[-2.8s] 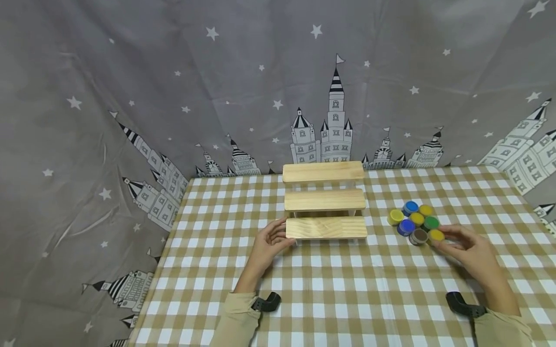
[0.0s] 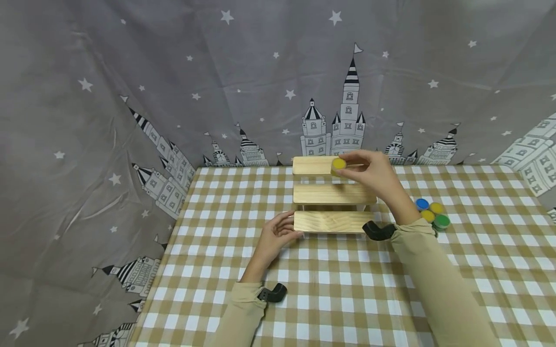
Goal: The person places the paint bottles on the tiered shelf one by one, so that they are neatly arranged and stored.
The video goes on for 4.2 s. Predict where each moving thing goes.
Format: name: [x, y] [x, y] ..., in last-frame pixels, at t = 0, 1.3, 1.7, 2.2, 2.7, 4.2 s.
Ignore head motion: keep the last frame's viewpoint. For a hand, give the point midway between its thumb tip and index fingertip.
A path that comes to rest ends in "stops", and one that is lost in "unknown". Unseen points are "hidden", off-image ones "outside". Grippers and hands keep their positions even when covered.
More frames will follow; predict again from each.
golden yellow paint jar: [338, 166] [311, 161] stops
right hand: [326, 164] [303, 158] [320, 163] [349, 178] [378, 198] [418, 232]

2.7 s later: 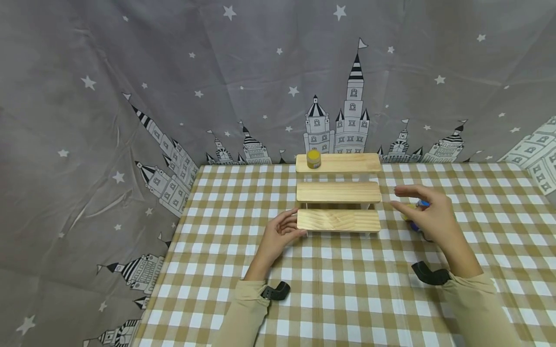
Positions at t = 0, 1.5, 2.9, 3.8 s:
brown paint jar: hidden [434, 232] [427, 221] [393, 194]
right hand: [383, 196] [423, 231] [418, 219] [383, 192]

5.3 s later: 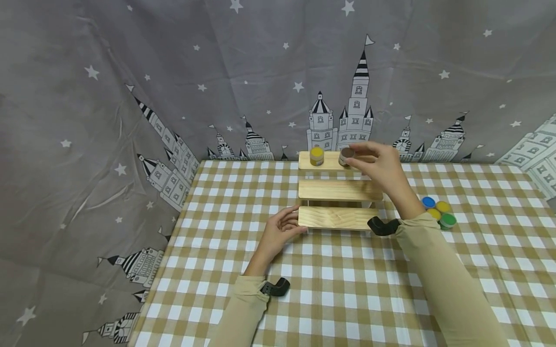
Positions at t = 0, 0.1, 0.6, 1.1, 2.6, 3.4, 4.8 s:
right hand: [337, 153] [336, 153] [337, 153] [339, 152] [397, 196] [414, 219] [405, 220]

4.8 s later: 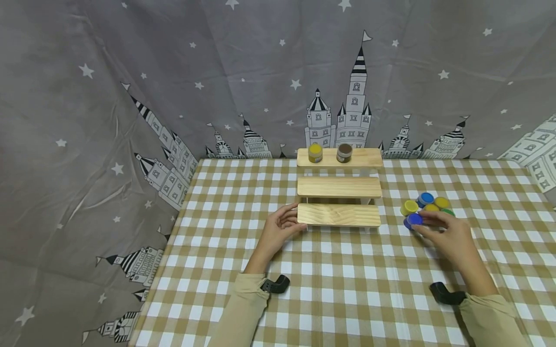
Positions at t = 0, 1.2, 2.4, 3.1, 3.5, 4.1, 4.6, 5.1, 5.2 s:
dark blue paint jar: [414, 221] [414, 216] [401, 172] [381, 154] [372, 153] stops
right hand: [403, 218] [404, 213] [392, 169] [372, 151] [362, 148] [361, 149] [381, 157] [391, 185] [393, 190]

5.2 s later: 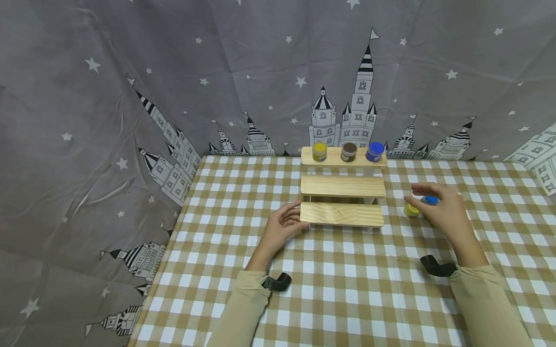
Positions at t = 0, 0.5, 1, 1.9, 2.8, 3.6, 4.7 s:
lemon yellow paint jar: [412, 209] [413, 208] [413, 208] [412, 205] [404, 189] [355, 183] [320, 181]
right hand: [397, 190] [403, 204] [401, 206] [402, 201] [393, 187] [342, 180] [308, 179]

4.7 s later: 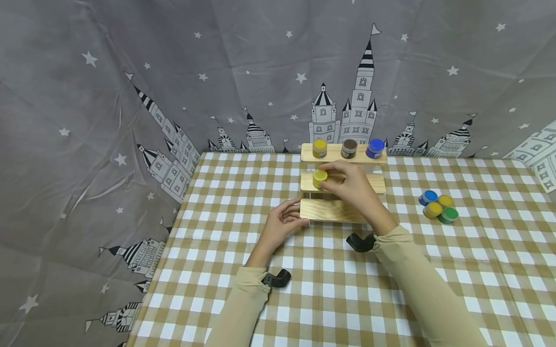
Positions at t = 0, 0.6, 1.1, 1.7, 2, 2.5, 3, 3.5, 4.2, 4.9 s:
right hand: [308, 176] [309, 177] [322, 177] [351, 181] [369, 185] [403, 194] [437, 204] [437, 211] [437, 211] [441, 205]

